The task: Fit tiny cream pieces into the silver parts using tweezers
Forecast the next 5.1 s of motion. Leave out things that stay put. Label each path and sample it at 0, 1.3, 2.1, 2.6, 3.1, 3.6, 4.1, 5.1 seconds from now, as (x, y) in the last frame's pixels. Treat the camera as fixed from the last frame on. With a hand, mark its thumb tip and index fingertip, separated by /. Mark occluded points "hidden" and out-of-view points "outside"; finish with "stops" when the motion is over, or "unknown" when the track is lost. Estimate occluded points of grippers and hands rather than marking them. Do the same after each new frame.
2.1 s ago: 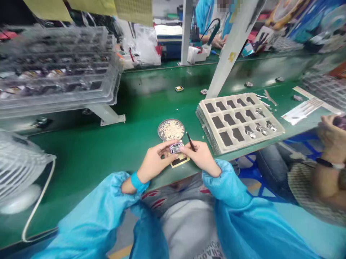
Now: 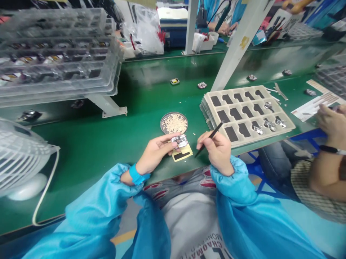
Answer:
black tweezers: (209, 139) (205, 136) (201, 137) (201, 140) (203, 131) (190, 135) (193, 138) (194, 152)
left hand: (178, 143)/(181, 133) (178, 143)/(181, 134) (178, 143)/(180, 134) (178, 143)/(181, 134) (179, 146)/(180, 134) (180, 148)/(180, 135) (179, 147)/(179, 134) (182, 154)/(182, 140)
right hand: (204, 138)/(201, 142) (191, 137)/(194, 137) (188, 139)/(191, 137) (188, 141)/(191, 140) (195, 132)/(193, 131) (179, 143)/(180, 136) (180, 143)/(182, 133) (187, 154)/(181, 146)

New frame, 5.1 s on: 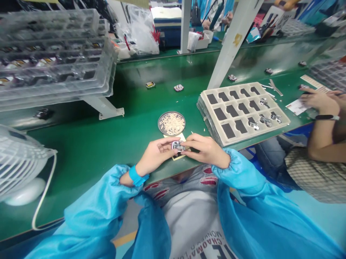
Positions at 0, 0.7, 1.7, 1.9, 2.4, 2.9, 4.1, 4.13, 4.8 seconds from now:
black tweezers: (192, 150) (190, 155) (190, 155) (190, 155) (189, 155) (190, 153) (186, 138) (186, 138) (190, 137)
purple and silver watch case: (177, 146) (178, 148) (178, 144) (178, 143) (178, 144) (178, 143) (175, 142) (175, 142) (171, 140)
left hand: (180, 152)/(180, 139) (181, 154)/(181, 141) (180, 151)/(180, 137) (180, 150)/(180, 136) (181, 151)/(179, 137) (181, 150)/(179, 137) (175, 146)/(177, 137) (175, 146)/(177, 137) (171, 143)/(175, 137)
right hand: (185, 152)/(179, 145) (186, 155)/(180, 150) (186, 151)/(181, 146) (186, 150)/(182, 146) (186, 150)/(182, 146) (187, 149)/(181, 145) (171, 143)/(174, 142) (170, 143)/(174, 141) (178, 139)/(176, 138)

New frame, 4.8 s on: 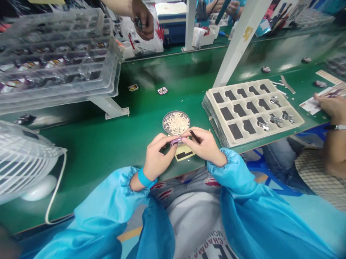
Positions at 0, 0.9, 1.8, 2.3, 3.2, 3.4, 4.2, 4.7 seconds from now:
black tweezers: (195, 137) (189, 143) (191, 128) (191, 126) (189, 127) (191, 130) hidden hidden
purple and silver watch case: (176, 141) (175, 142) (149, 107) (134, 88) stops
bunch of small silver circuit boards: hidden hidden hidden hidden (164, 79) (182, 78) (243, 108) (237, 108)
left hand: (176, 144)/(180, 137) (176, 145)/(180, 139) (149, 90)/(144, 83) unknown
right hand: (183, 139)/(182, 139) (182, 146)/(179, 144) (189, 128)/(187, 128) (189, 127)/(186, 127) (187, 128)/(186, 128) (187, 130)/(186, 130) (196, 127)/(196, 132) (187, 132)/(188, 132)

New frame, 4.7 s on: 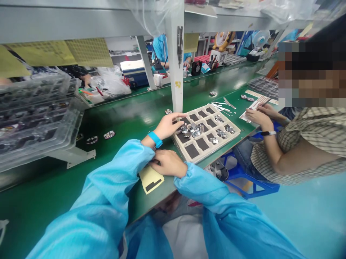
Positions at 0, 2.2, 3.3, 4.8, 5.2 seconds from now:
black tweezers: hidden hidden (154, 157) (161, 168) (163, 165)
purple and silver watch case: (168, 112) (135, 158) (139, 167) (151, 179) (148, 178)
left hand: (185, 122)/(187, 116) (125, 167)/(125, 158) (134, 169)/(136, 163) (147, 181)/(148, 172) (148, 180)/(148, 175)

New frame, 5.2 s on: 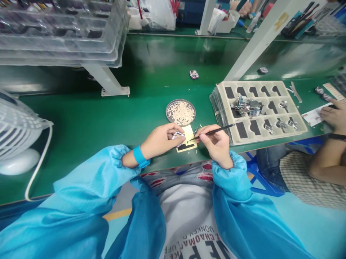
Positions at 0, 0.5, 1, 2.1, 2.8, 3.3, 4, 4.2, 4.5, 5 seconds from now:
black tweezers: (212, 132) (208, 141) (206, 143) (206, 142) (204, 147) (239, 138) (205, 127) (200, 128) (197, 127) (194, 128)
purple and silver watch case: (178, 137) (180, 138) (180, 138) (179, 137) (179, 134) (180, 132) (177, 134) (176, 133) (177, 133) (180, 129)
small silver circuit board: (198, 133) (198, 133) (198, 133) (198, 133) (198, 133) (198, 133) (193, 134) (188, 134) (183, 133) (181, 131)
left hand: (185, 140)/(183, 135) (183, 137)/(182, 133) (182, 137)/(183, 133) (183, 136)/(183, 132) (183, 129)/(181, 127) (184, 132)/(180, 120) (185, 134)/(182, 128) (183, 129)/(180, 127) (180, 123)/(181, 125) (181, 133)/(186, 123)
right hand: (200, 136)/(202, 135) (194, 141)/(194, 138) (194, 142)/(192, 140) (193, 142)/(192, 139) (193, 146)/(192, 145) (226, 131)/(216, 134) (194, 133)/(197, 129) (189, 136)/(191, 133) (187, 137)/(187, 135) (183, 134)/(186, 140)

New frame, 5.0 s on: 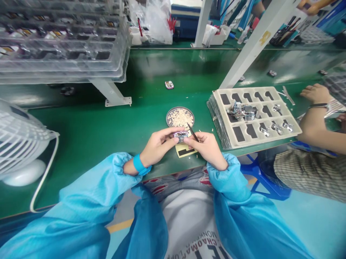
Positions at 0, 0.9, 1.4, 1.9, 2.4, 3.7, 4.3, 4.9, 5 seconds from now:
right hand: (184, 140)/(187, 145) (185, 139)/(189, 144) (186, 139)/(189, 145) (186, 138)/(189, 145) (186, 139)/(188, 144) (185, 137)/(190, 136) (185, 137)/(187, 133) (184, 137)/(186, 136) (184, 137)/(186, 136)

